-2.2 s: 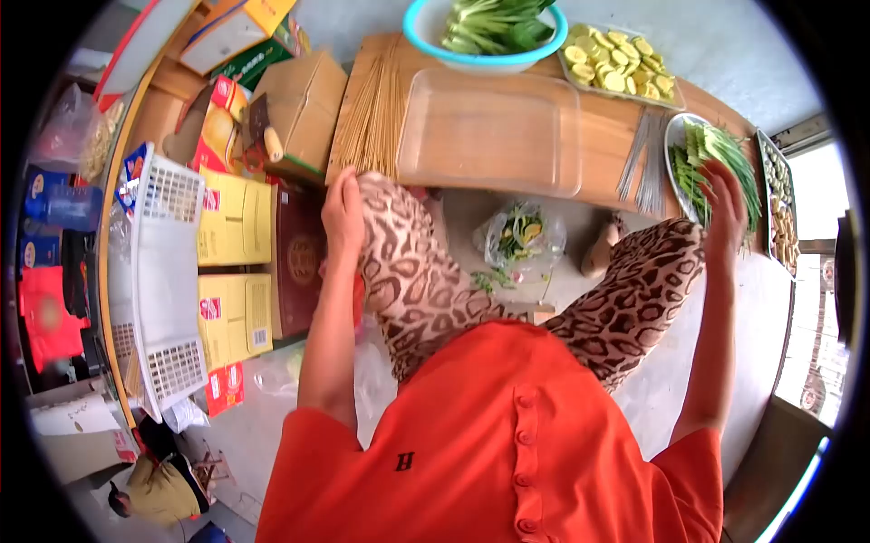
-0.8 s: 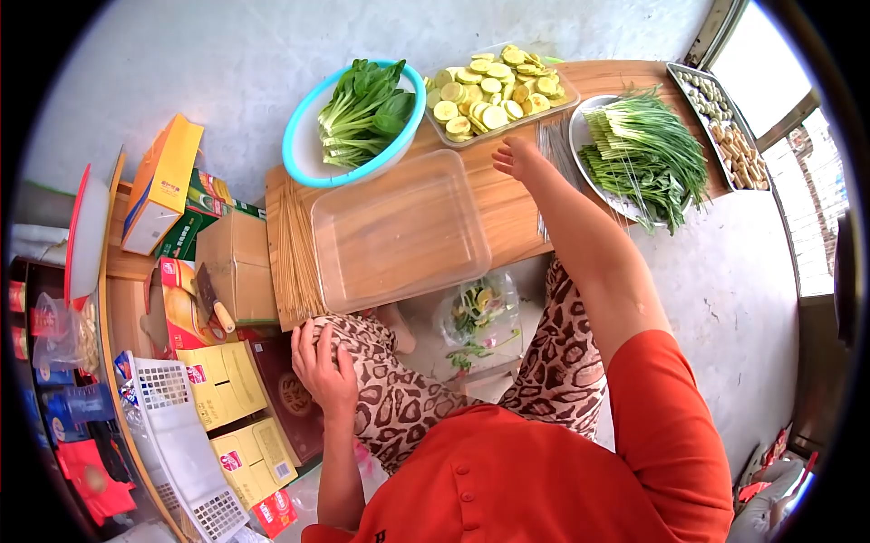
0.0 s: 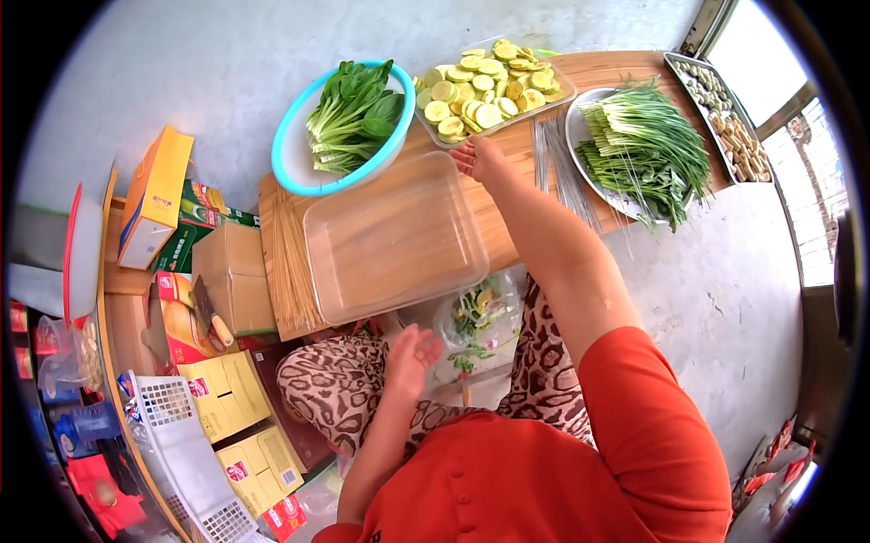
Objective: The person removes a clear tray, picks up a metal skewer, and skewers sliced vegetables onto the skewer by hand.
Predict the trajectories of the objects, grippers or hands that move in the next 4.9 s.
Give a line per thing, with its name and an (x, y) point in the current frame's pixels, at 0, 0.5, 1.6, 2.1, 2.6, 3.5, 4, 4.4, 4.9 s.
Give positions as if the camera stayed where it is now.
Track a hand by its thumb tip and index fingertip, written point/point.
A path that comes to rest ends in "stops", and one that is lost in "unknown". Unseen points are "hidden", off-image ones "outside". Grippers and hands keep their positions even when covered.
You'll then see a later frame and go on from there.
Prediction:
empty clear plastic tray: (394, 238) (395, 239) (290, 309) (254, 322) (257, 331) (235, 348) (243, 369) (247, 356) (196, 302)
clear tray of zucchini slices: (488, 90) (494, 93) (495, 96) (491, 102) (475, 136) (476, 143) stops
left hand: (412, 331)/(417, 327) (385, 303)/(391, 312) (283, 423)/(285, 413) (262, 427)/(263, 410) (267, 433)/(269, 420) (253, 442)/(256, 432) (247, 457)/(249, 442) (248, 438)/(251, 426) (208, 341)/(219, 339)
right hand: (470, 135)/(466, 141) (474, 140)/(473, 146) (468, 155)/(467, 155) (473, 161)/(474, 164) (442, 208)/(441, 208) (449, 208)/(450, 219) (439, 216)/(443, 227) (416, 231)/(422, 245) (418, 232)/(426, 244)

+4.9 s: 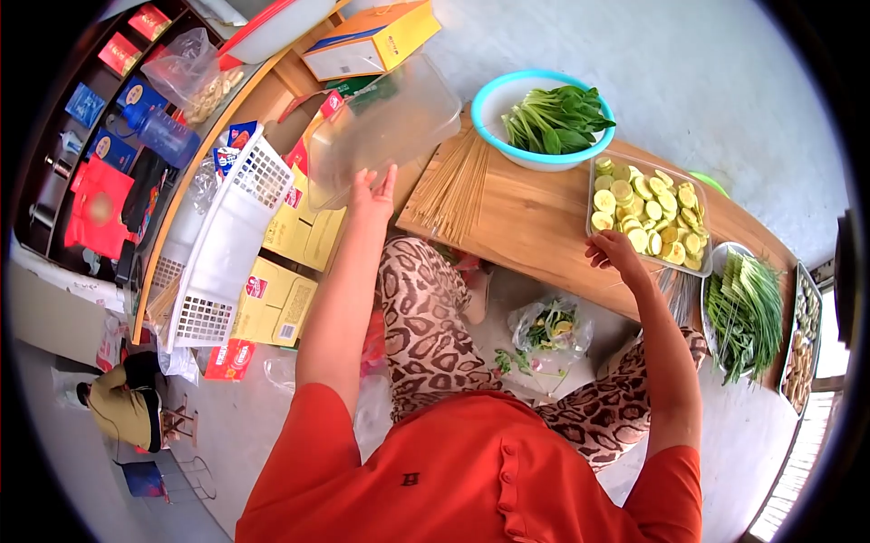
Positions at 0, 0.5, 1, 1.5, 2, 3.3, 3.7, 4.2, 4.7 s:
left hand: (363, 167)/(370, 175) (380, 152)/(389, 157) (384, 150)/(393, 154) (513, 212)/(521, 216) (581, 304)/(582, 291) (651, 353)/(643, 358) (657, 348)/(652, 349) (587, 236)/(584, 238) (599, 234)/(595, 238)
right hand: (595, 235)/(590, 247) (589, 241)/(586, 250) (588, 249)/(586, 256) (715, 294)/(709, 289) (704, 411)/(702, 408) (680, 370)/(673, 366) (675, 358)/(667, 356) (675, 359)/(667, 356) (672, 353)/(666, 356)

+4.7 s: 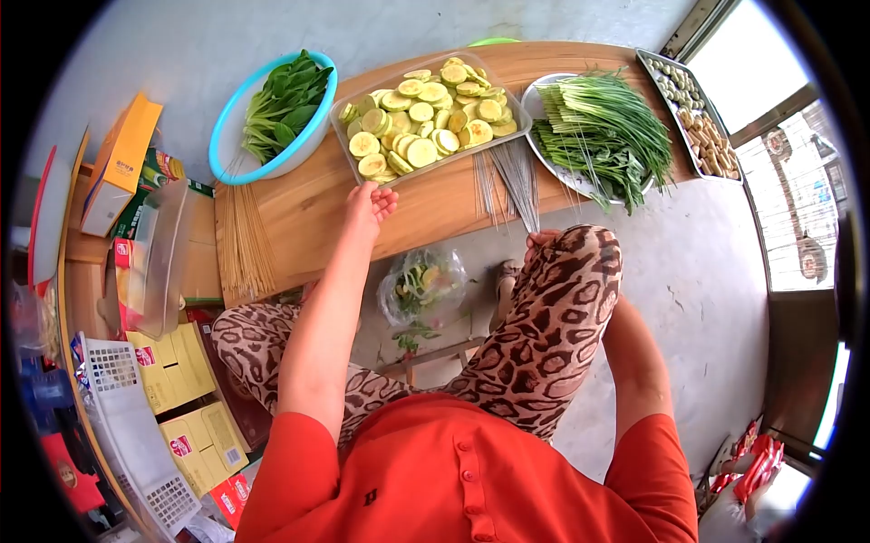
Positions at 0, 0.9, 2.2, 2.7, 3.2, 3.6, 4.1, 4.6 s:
clear tray of zucchini slices: (428, 118) (372, 199) (356, 222) stops
left hand: (375, 181)/(375, 188) (291, 275)/(295, 281) (330, 300)/(338, 301) (339, 301)/(348, 302) (348, 300)/(358, 300) (356, 302)/(364, 301) (350, 304)/(357, 304) (282, 296)/(289, 293)
right hand: (541, 232)/(536, 241) (533, 231)/(530, 236) (540, 241)/(532, 248) (552, 243)/(538, 244) (638, 240)/(627, 252) (541, 284)/(539, 283) (514, 266)/(511, 263) (481, 233)/(473, 234)

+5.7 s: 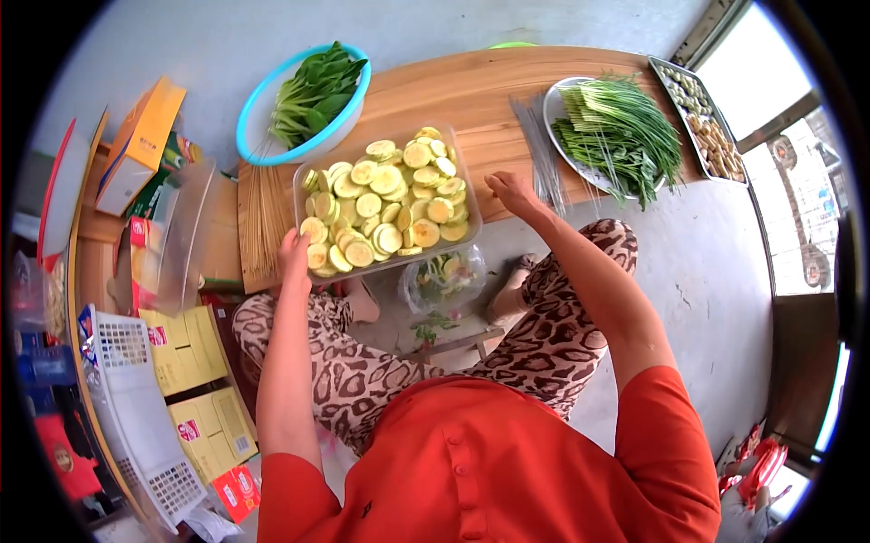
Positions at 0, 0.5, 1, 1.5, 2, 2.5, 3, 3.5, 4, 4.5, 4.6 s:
empty clear plastic tray: (182, 239) (182, 239) (182, 239) (182, 239) (182, 239) (173, 234) (280, 97) (454, 56) (455, 71) (449, 72) (448, 78)
left hand: (306, 233)/(298, 231) (311, 221)/(309, 220) (314, 224)/(294, 217) (221, 264)/(218, 252) (166, 318)/(189, 322) (177, 302)/(180, 290) (208, 184)/(219, 170) (410, 72)/(394, 84) (398, 86)/(397, 94) (387, 100)/(371, 105) (385, 104)/(372, 102)
right hand: (486, 182)/(491, 181) (474, 184)/(475, 191) (484, 190)/(492, 180) (504, 193)/(503, 182) (515, 197)/(511, 193) (513, 198)/(509, 198) (525, 186)/(519, 183) (535, 181)/(527, 178) (522, 180)/(517, 178) (530, 188)/(528, 186) (544, 187)/(545, 184)

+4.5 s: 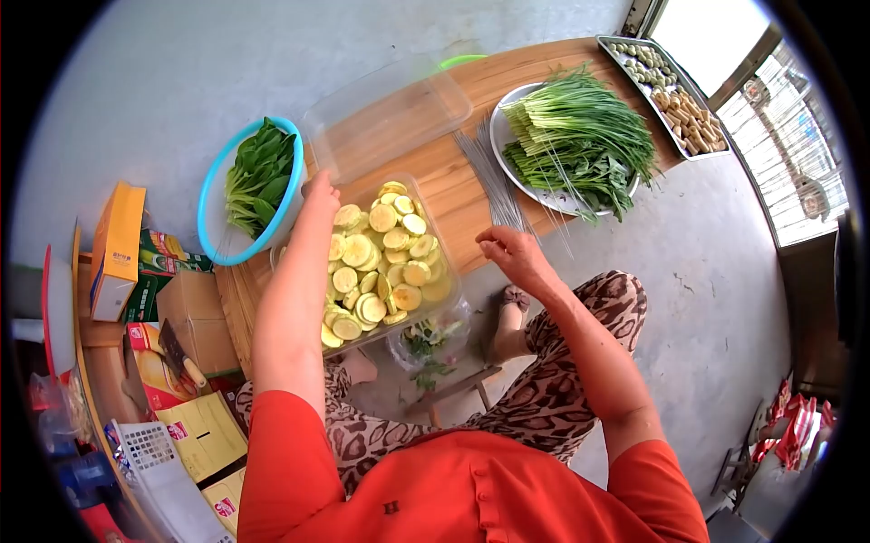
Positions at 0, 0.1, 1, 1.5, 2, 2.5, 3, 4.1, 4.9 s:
thin metal skewer: hidden hidden hidden hidden (421, 419) (440, 399) (423, 399) (390, 413) (386, 412)
round zucchini slice: hidden hidden hidden hidden hidden (298, 346) (295, 338) (316, 345) (317, 348)
left hand: (328, 171)/(316, 176) (323, 182)/(312, 179) (340, 352)/(347, 340) (359, 364)/(363, 344) (394, 396)/(406, 391) (321, 349)/(312, 342) (285, 348)/(289, 337) (298, 341)/(308, 323) (298, 346)/(310, 327)
right hand: (485, 245)/(483, 241) (502, 237)/(503, 231) (506, 224)/(511, 224) (466, 354)/(469, 360) (427, 434)/(433, 432) (416, 379)/(417, 384) (401, 383)/(403, 390) (383, 410)/(385, 416) (382, 408)/(382, 415)

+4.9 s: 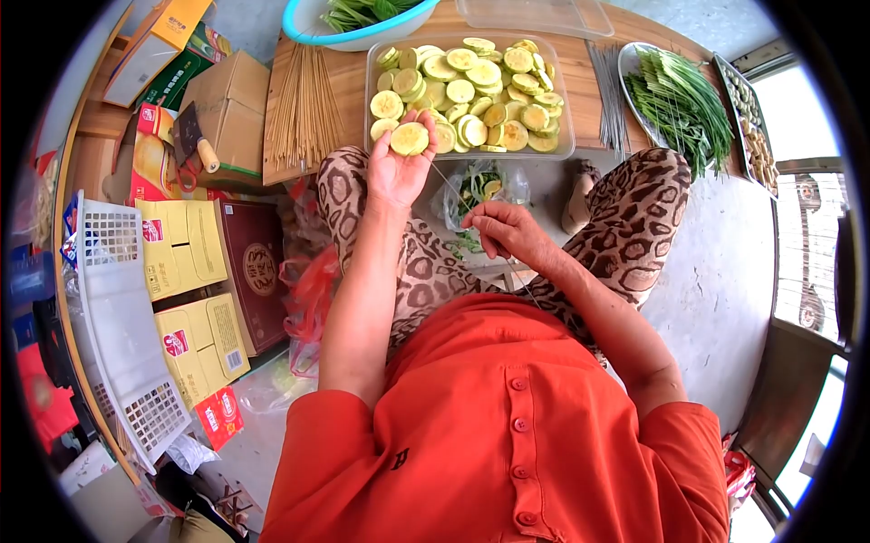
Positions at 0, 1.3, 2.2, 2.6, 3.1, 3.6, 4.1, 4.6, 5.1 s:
round zucchini slice: (409, 138) (409, 142) (431, 146) (440, 148) (415, 143) (428, 140) (422, 136) (410, 134) (437, 149)
left hand: (388, 128)/(413, 113) (388, 128)/(413, 115) (414, 131)/(443, 122) (419, 133)/(450, 123) (396, 131)/(424, 116) (411, 126)/(440, 114) (404, 122)/(435, 108) (391, 120)/(419, 106) (420, 133)/(450, 119)
right hand: (477, 220)/(469, 230) (472, 221)/(464, 231) (466, 203)/(457, 212) (465, 195)/(456, 205) (463, 211)/(456, 223) (464, 203)/(457, 213) (464, 199)/(453, 208) (467, 207)/(455, 217) (470, 194)/(460, 206)

